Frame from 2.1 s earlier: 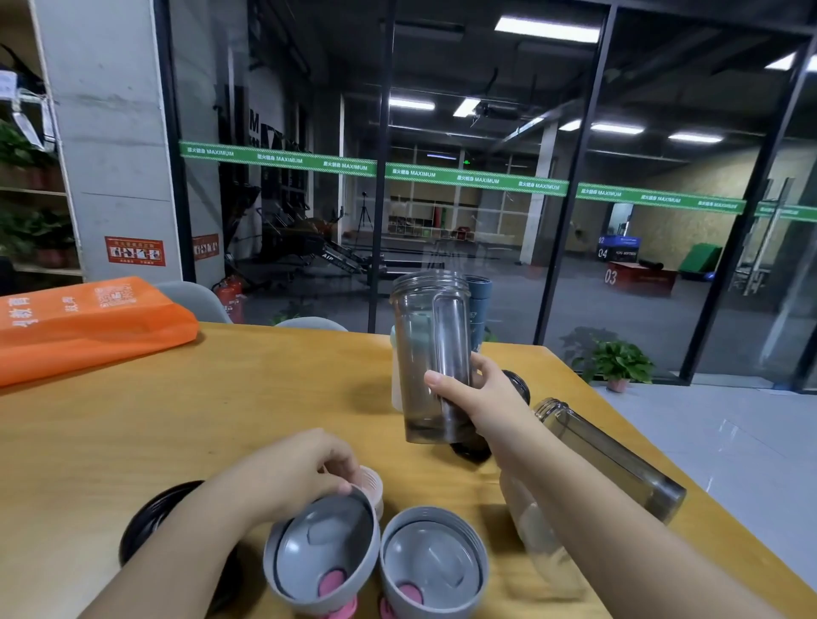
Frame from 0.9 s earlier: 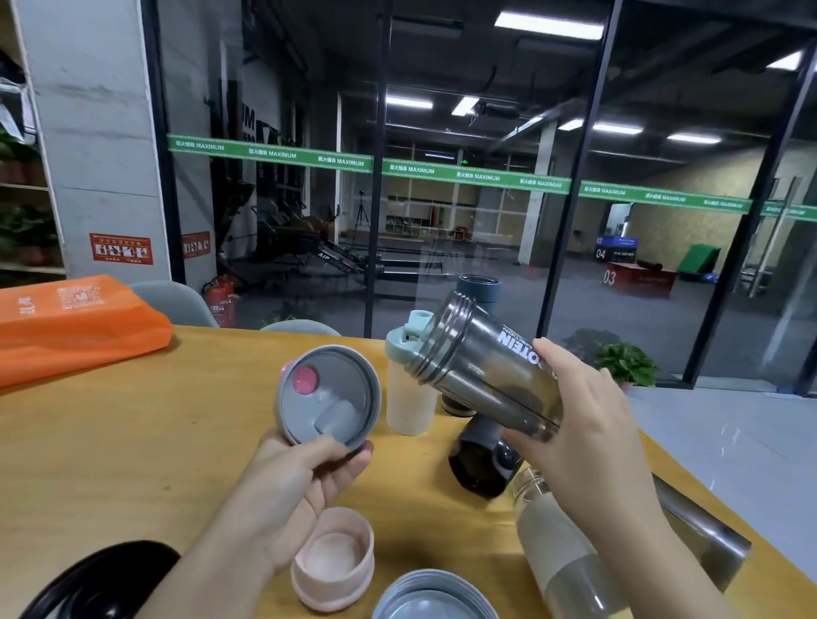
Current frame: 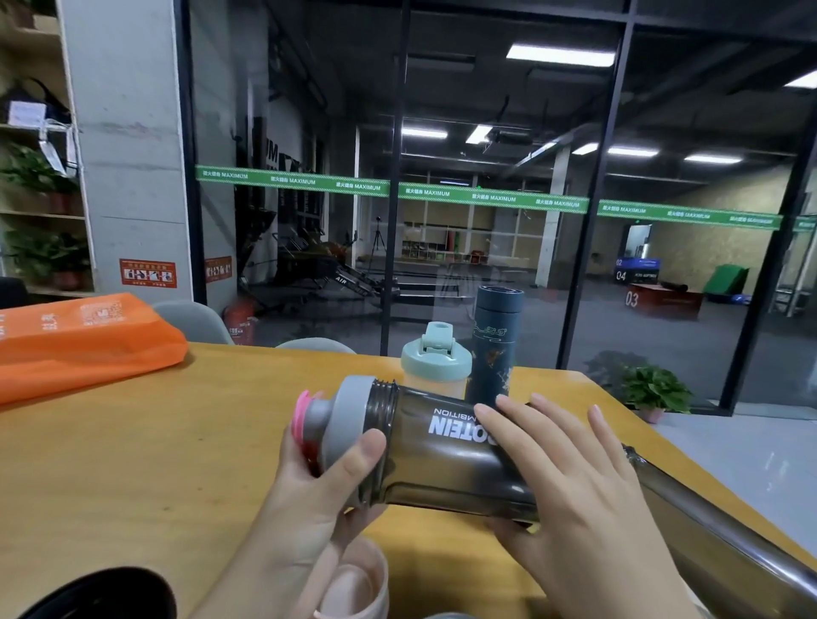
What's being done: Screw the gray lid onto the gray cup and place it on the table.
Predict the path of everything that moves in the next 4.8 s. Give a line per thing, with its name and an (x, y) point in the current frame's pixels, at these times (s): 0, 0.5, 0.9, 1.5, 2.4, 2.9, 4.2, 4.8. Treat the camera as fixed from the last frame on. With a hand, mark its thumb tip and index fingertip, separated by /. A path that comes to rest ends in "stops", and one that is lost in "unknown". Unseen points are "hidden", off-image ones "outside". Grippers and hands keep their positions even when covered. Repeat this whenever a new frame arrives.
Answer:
smoky gray MYPROTEIN shaker cup: (462, 452) (458, 448) (465, 441) (483, 450) (483, 447) (490, 458) (473, 454) (472, 456)
gray shaker lid with pink cap: (340, 431) (336, 434) (317, 434) (338, 438) (347, 432) (348, 444) (337, 439) (330, 437)
left hand: (387, 458)/(340, 376) (399, 489)/(355, 402) (365, 468)/(331, 381) (373, 476)/(354, 384) (382, 439)/(340, 368) (371, 440)/(337, 382) (368, 440)/(332, 380) (359, 441)/(335, 381)
right hand: (492, 549)/(477, 412) (461, 543)/(477, 381) (622, 426)/(576, 374) (570, 448)/(528, 428) (568, 427)/(517, 429) (573, 507)/(529, 404) (572, 503)/(518, 414) (594, 467)/(510, 451)

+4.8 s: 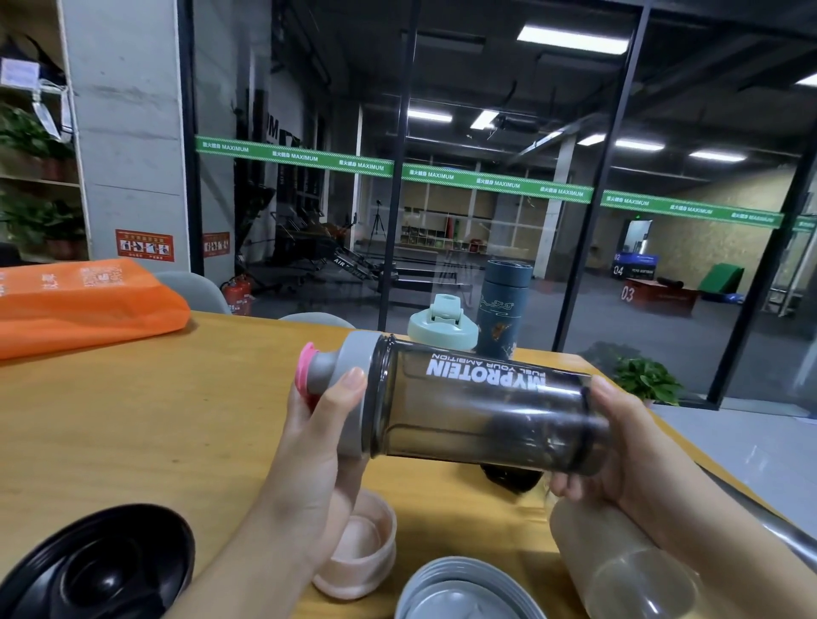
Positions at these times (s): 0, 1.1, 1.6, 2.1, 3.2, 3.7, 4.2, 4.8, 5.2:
smoky gray MYPROTEIN shaker cup: (485, 408) (466, 412) (472, 424) (452, 412) (461, 416) (442, 409) (436, 412) (446, 422) (445, 424)
gray shaker lid with pink cap: (346, 388) (330, 385) (334, 384) (319, 392) (327, 378) (313, 383) (306, 380) (315, 373) (319, 376)
left hand: (378, 388)/(349, 337) (363, 369)/(326, 331) (362, 373)/(343, 337) (324, 362)/(313, 344) (334, 362)/(335, 334) (323, 370)/(311, 332) (306, 353)/(296, 334) (316, 356)/(331, 333) (320, 361)/(326, 331)
right hand: (612, 410)/(519, 411) (573, 427)/(519, 407) (551, 402)/(518, 432) (535, 488)/(526, 370) (566, 395)/(511, 479) (530, 488)/(520, 370) (525, 494)/(514, 394) (560, 429)/(514, 437) (534, 474)/(505, 408)

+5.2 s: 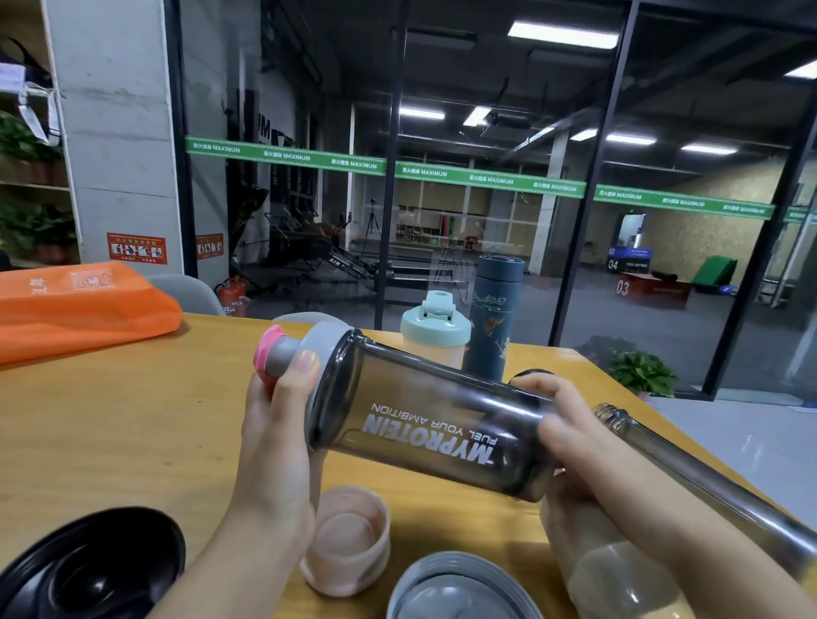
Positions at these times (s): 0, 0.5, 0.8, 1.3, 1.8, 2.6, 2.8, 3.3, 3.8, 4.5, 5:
smoky gray MYPROTEIN shaker cup: (437, 419) (424, 412) (431, 411) (439, 413) (427, 408) (435, 417) (434, 416) (432, 412) (440, 414) (441, 400) (419, 365)
gray shaker lid with pink cap: (309, 374) (298, 389) (304, 384) (306, 379) (298, 385) (303, 382) (304, 385) (308, 390) (311, 385) (302, 356) (376, 260)
left hand: (308, 359)/(316, 329) (292, 357)/(290, 338) (301, 355)/(301, 333) (308, 358)/(312, 334) (290, 353)/(280, 336) (291, 353)/(293, 339) unknown
right hand: (524, 467)/(496, 402) (502, 488)/(505, 386) (525, 458)/(506, 403) (558, 440)/(497, 465) (500, 497)/(495, 376) (499, 434)/(515, 474) unknown

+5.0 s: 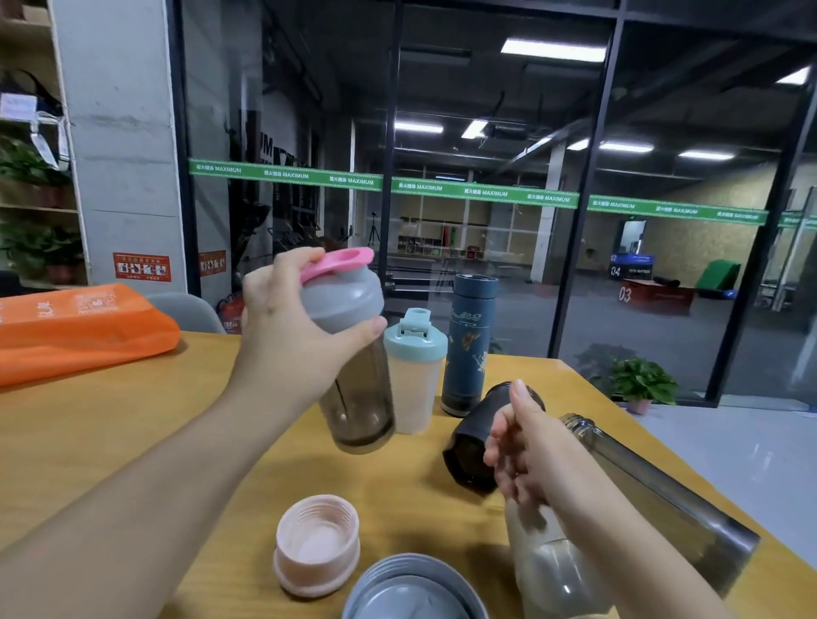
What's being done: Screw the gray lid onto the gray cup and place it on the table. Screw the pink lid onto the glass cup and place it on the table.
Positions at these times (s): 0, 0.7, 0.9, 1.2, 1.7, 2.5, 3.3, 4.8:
smoky gray MYPROTEIN shaker cup: (356, 387) (356, 401) (355, 414) (362, 414) (347, 413) stops
gray shaker lid with pink cap: (341, 288) (365, 311) (366, 320) (369, 327) (361, 328) stops
pale pink screw lid: (317, 546) (317, 546) (317, 546) (317, 546) (317, 546) (325, 546) (354, 461) (361, 432)
glass cup with pale sleeve: (551, 551) (551, 551) (551, 551) (551, 551) (551, 551) (551, 551) (573, 568) (505, 479)
left hand: (380, 322)/(325, 249) (400, 334)/(362, 278) (400, 341)/(368, 286) (403, 345)/(367, 290) (405, 349)/(355, 268) (376, 554)/(382, 481) (394, 458)/(367, 421) (358, 400)/(372, 411)
right hand: (505, 378)/(492, 438) (487, 405)/(514, 453) (489, 404)/(517, 452) (488, 404)/(513, 452) (486, 404)/(509, 452) (481, 411)/(498, 435) (503, 501)/(559, 456) (473, 490)/(509, 380)

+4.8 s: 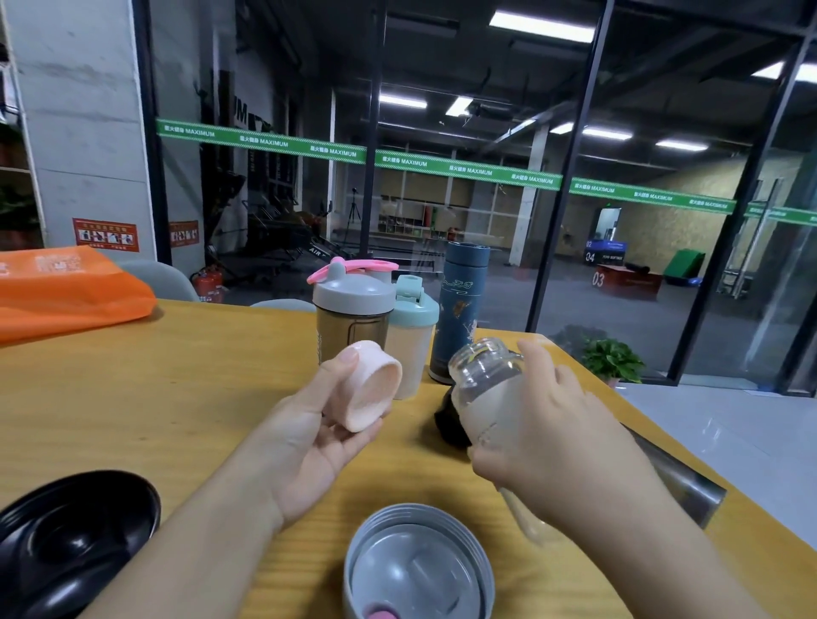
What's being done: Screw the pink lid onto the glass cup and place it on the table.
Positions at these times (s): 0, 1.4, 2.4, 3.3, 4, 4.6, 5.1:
pale pink screw lid: (363, 385) (345, 379) (308, 371) (337, 394) (351, 421) (341, 438) (339, 434)
glass cup with pale sleeve: (508, 428) (445, 399) (427, 357) (449, 408) (452, 432) (450, 440) (448, 438)
left hand: (358, 356)/(370, 368) (405, 411)/(373, 326) (379, 384)/(348, 331) (349, 373)/(363, 354) (361, 406)/(363, 370) (356, 388)/(363, 413) (359, 398)/(371, 399)
right hand: (472, 442)/(509, 338) (456, 446)/(412, 352) (469, 354)/(497, 312) (489, 398)/(474, 363) (499, 399)/(469, 393) (498, 423)/(486, 376) (495, 425)/(493, 375)

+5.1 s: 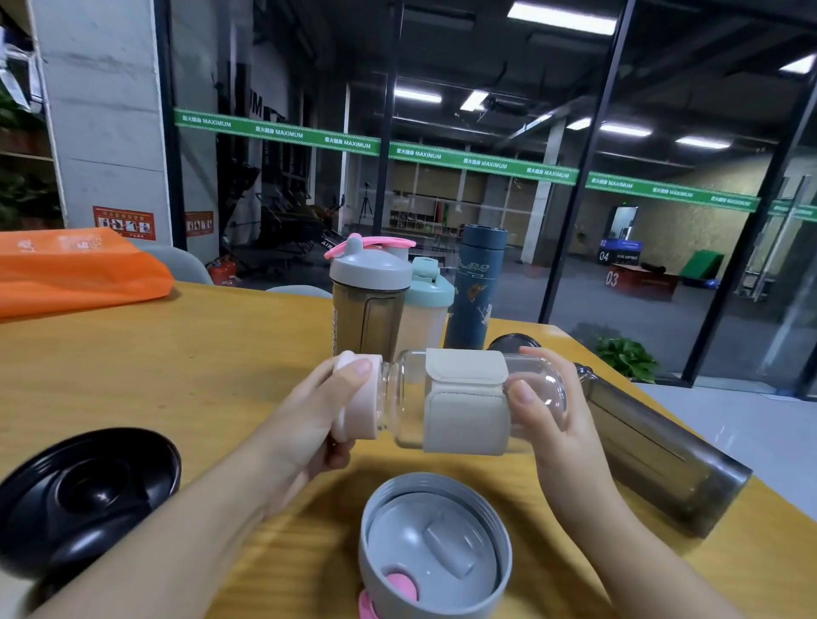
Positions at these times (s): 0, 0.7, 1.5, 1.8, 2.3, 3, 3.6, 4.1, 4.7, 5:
pale pink screw lid: (357, 396) (362, 394) (372, 388) (368, 389) (376, 390) (367, 403) (377, 397) stops
left hand: (377, 365)/(387, 370) (360, 341)/(382, 329) (379, 363)/(376, 344) (365, 351)/(368, 342) (372, 393)/(394, 369) (358, 362)/(365, 350) (373, 398)/(395, 364) (357, 358)/(361, 331) (365, 393)/(393, 398) (356, 375)/(382, 354)
right hand: (515, 393)/(512, 348) (517, 384)/(489, 369) (526, 383)/(491, 373) (522, 385)/(491, 373) (526, 384)/(498, 371) (523, 387)/(493, 376) stops

